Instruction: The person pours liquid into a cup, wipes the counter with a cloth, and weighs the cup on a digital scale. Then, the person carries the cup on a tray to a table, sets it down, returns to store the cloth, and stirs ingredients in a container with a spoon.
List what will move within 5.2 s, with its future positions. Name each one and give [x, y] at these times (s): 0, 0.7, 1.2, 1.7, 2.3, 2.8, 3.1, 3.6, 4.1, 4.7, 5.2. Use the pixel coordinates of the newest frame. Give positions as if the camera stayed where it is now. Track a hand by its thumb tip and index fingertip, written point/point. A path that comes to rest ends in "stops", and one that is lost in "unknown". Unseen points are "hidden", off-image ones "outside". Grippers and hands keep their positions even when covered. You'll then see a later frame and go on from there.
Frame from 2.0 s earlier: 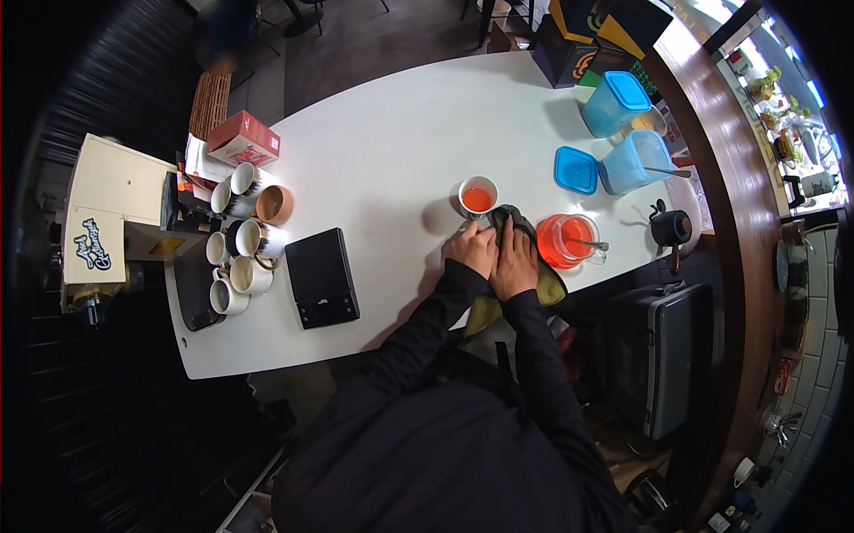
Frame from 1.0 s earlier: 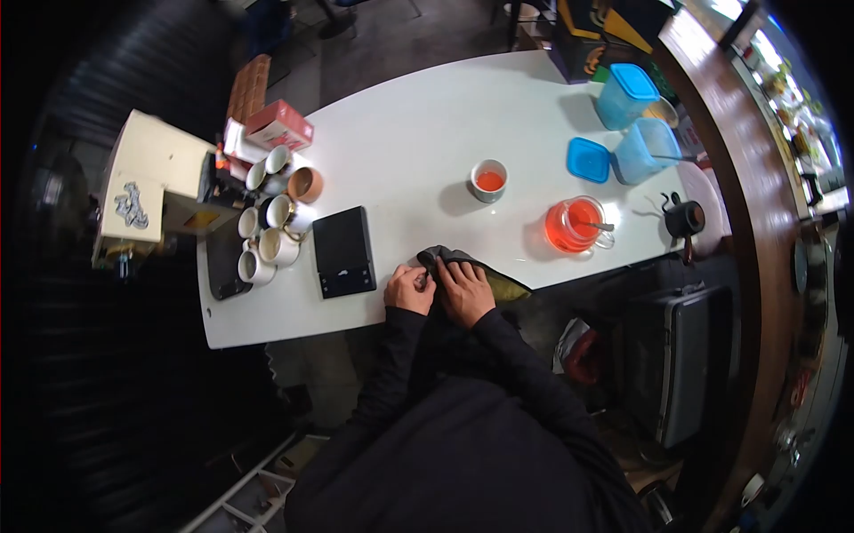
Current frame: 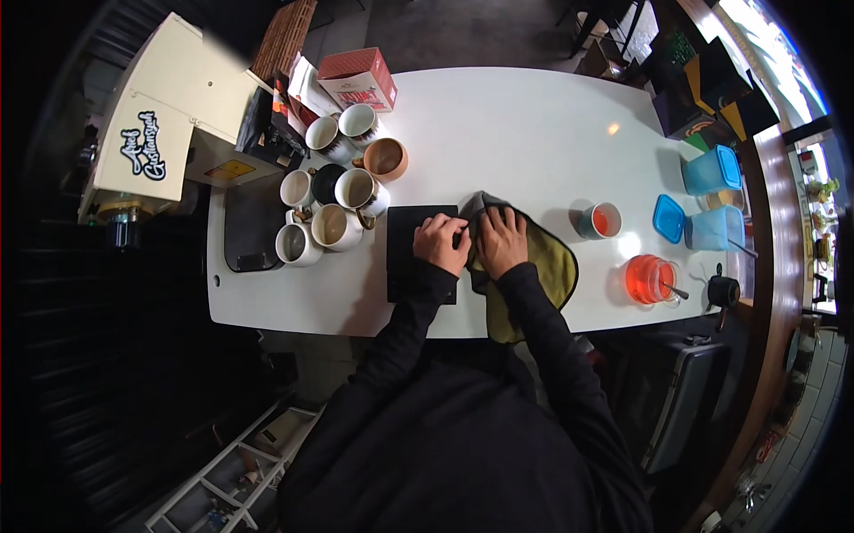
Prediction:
olive green cloth: [527, 264] [525, 265] [528, 274] [535, 274] [535, 263] [521, 302] [512, 282] [506, 243] [511, 281] [522, 269] [523, 273]
left hand: [465, 233]/[463, 228] [466, 246]/[467, 237] [469, 254]/[469, 244] [474, 258]/[475, 250] [463, 257]/[467, 246] [507, 297]/[513, 268] [501, 290]/[510, 248] [501, 226]/[515, 186] [510, 283]/[526, 242] [391, 269]/[382, 244] [400, 256]/[383, 234]
right hand: [480, 238]/[485, 214] [471, 245]/[476, 229] [473, 255]/[478, 239] [488, 249]/[495, 223] [491, 237]/[495, 211] [520, 307]/[534, 281] [510, 290]/[518, 263] [510, 225]/[522, 196] [519, 285]/[530, 257] [542, 265]/[550, 242] [483, 270]/[485, 240]

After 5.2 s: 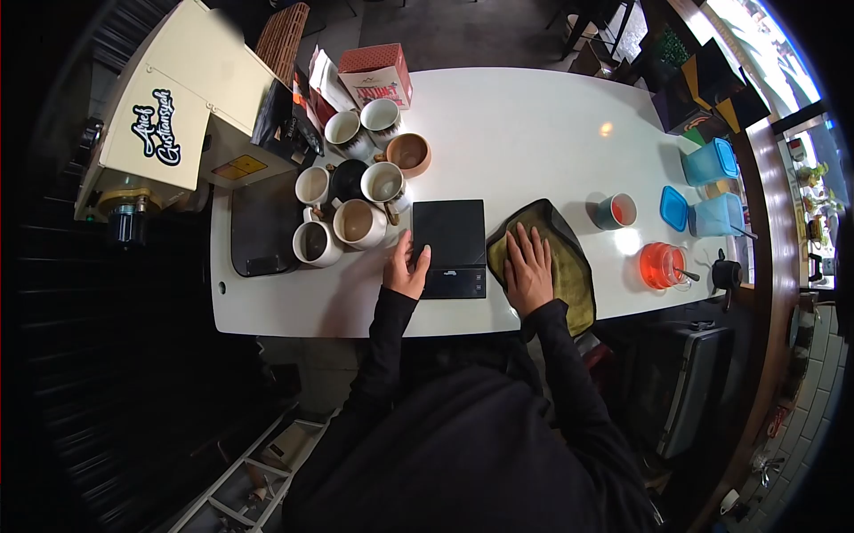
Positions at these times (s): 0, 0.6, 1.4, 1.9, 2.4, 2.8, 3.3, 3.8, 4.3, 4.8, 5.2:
olive green cloth: [551, 263] [558, 271] [556, 272] [548, 239] [498, 279] [544, 273] [524, 257] [497, 290] [494, 284] [491, 278] [563, 259]
black digital scale: [448, 248] [478, 250] [474, 256] [412, 296] [387, 318] [399, 310] [369, 349] [385, 399] [397, 384] [381, 360] [399, 319]
left hand: [428, 251]/[408, 230] [455, 246]/[436, 231] [475, 249]/[454, 234] [405, 302]/[399, 273] [376, 327]/[366, 298] [388, 319]/[379, 291] [359, 363]/[346, 339] [373, 407]/[356, 391] [386, 390]/[361, 372] [374, 364]/[353, 346] [394, 320]/[382, 293]
right hand: [511, 262]/[512, 232] [520, 279]/[520, 261] [516, 280]/[519, 260] [509, 215]/[518, 183] [454, 294]/[454, 258] [498, 276]/[508, 243] [470, 252]/[477, 218] [449, 311]/[449, 278] unknown

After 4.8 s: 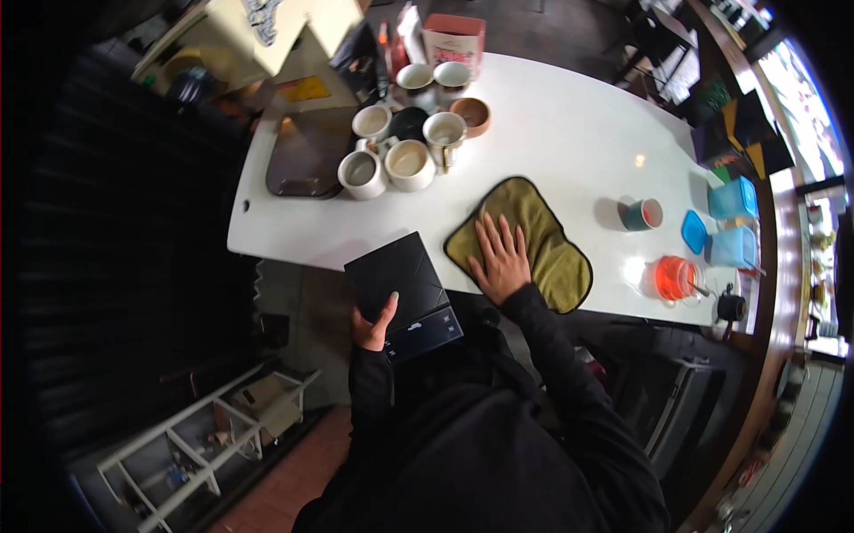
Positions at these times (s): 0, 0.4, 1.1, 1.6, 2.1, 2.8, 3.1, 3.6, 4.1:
olive green cloth: [523, 245] [591, 243] [608, 293] [622, 278] [624, 276] stops
black digital scale: [403, 296] [434, 254] [498, 223] [517, 210] [544, 215] stops
left hand: [394, 299]/[376, 278] [428, 256]/[421, 230] [496, 216]/[484, 201] [515, 198]/[496, 187] [530, 197]/[504, 185] [521, 207]/[497, 191] [523, 221]/[507, 197] [515, 233]/[502, 198] [508, 264]/[506, 194]
right hand: [475, 258]/[484, 223] [556, 208]/[581, 188] [578, 291]/[607, 278] [595, 270]/[622, 257] unknown

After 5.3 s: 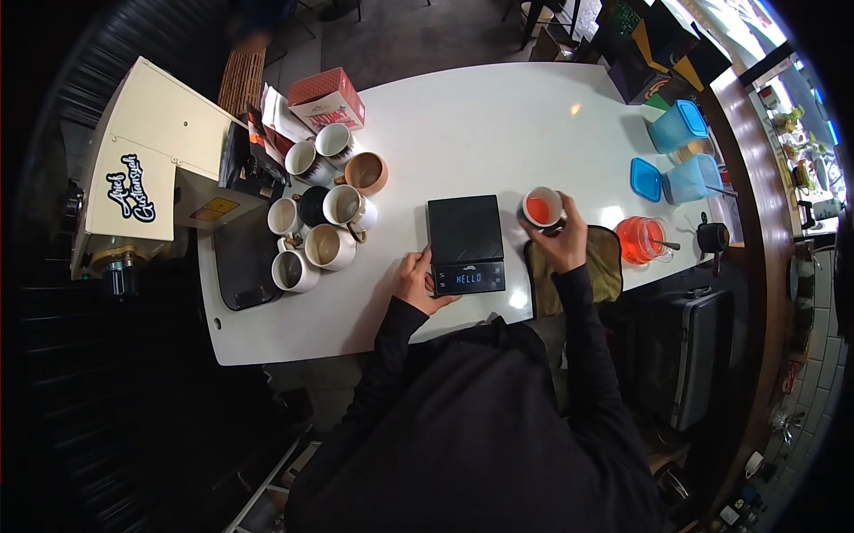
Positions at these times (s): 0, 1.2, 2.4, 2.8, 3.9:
paper cup with orange drink: [542, 211] [469, 225] stops
left hand: [456, 298]/[433, 242] [455, 298]/[433, 245] [455, 298]/[434, 243] [455, 298]/[433, 243] [448, 280]/[433, 243]
right hand: [525, 222]/[552, 193] [461, 247]/[478, 198] [487, 255]/[506, 208] [491, 256]/[509, 229] [508, 268]/[515, 272]

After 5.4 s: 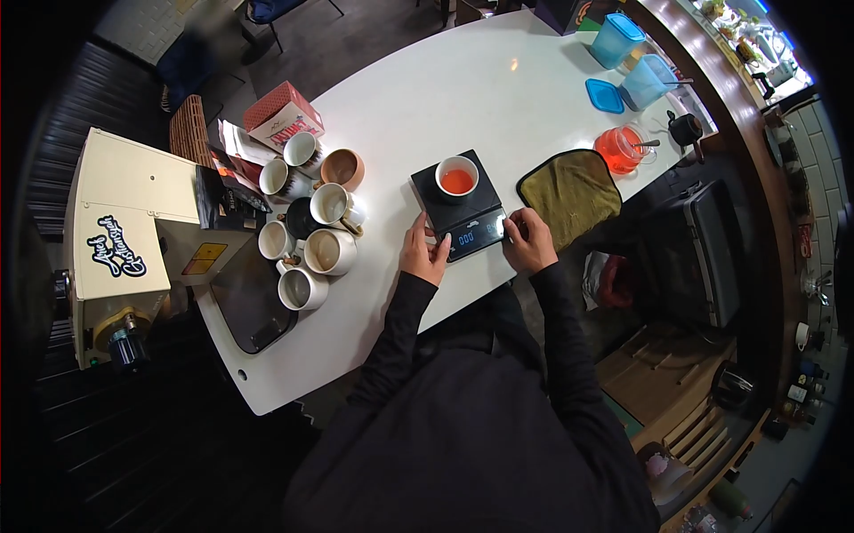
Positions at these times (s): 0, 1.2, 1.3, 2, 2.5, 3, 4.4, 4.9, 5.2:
black digital scale: [459, 204] [459, 204] [459, 204] [459, 204] [459, 204] [459, 204] [470, 191] [470, 199] [453, 227]
paper cup with orange drink: [456, 179] [456, 179] [456, 179] [456, 179] [456, 179] [453, 177] [519, 152] [515, 155] [508, 164]
left hand: [449, 239]/[424, 213] [443, 233]/[425, 213] [445, 233]/[426, 213] [447, 231]/[426, 214] [441, 232]/[423, 216] [437, 228]/[424, 217] [452, 172]/[432, 187] [446, 199]/[430, 191] [414, 230]/[410, 217]
right hand: [506, 222]/[514, 223] [510, 221]/[513, 222] [510, 222]/[513, 222] [517, 218]/[516, 220] [513, 205]/[516, 207] [473, 196]/[464, 150] [503, 166]/[520, 135] [498, 170]/[518, 139] [493, 181]/[512, 147]

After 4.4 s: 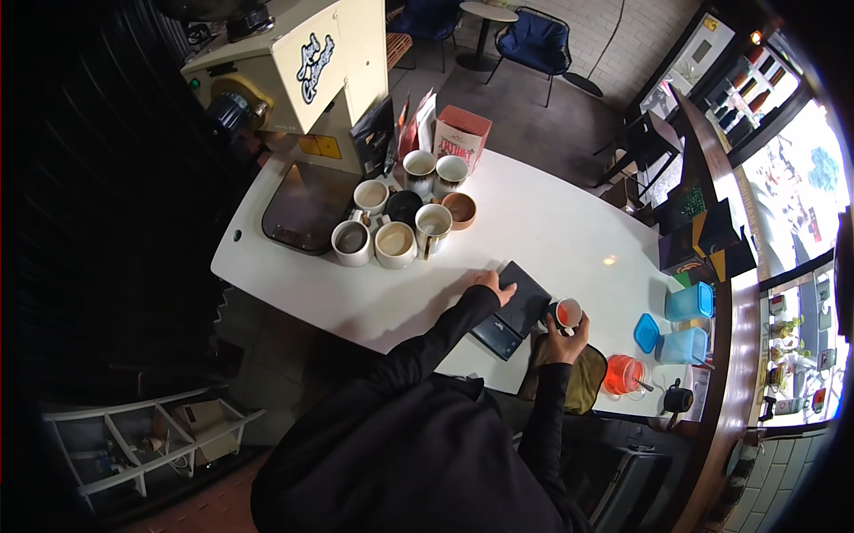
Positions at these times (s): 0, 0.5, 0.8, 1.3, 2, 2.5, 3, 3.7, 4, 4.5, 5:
black digital scale: [510, 309] [506, 314] [482, 318] [385, 306] [298, 201] [310, 196] [312, 195] [311, 195] [313, 197] [313, 197] hidden
paper cup with orange drink: [566, 316] [561, 316] [552, 316] [504, 314] [497, 312] [494, 314] [494, 314] [492, 314] [491, 320] [517, 377] [501, 510]
left hand: [516, 287]/[493, 282] [495, 298]/[491, 283] [463, 294]/[466, 284] [337, 282]/[351, 277] [273, 182]/[278, 181] [288, 175]/[291, 176] [300, 178]/[298, 178] [302, 180]/[295, 174] [285, 186]/[286, 175] [429, 344]/[446, 345] [475, 459]/[480, 462]
right hand: [549, 315]/[577, 307] [544, 314]/[573, 308] [534, 317]/[566, 309] [485, 317]/[518, 304] [476, 314]/[511, 303] [473, 315]/[509, 304] [474, 315]/[509, 304] [476, 317]/[508, 307] [474, 325]/[512, 307] [498, 378]/[542, 370] [489, 508]/[525, 521]

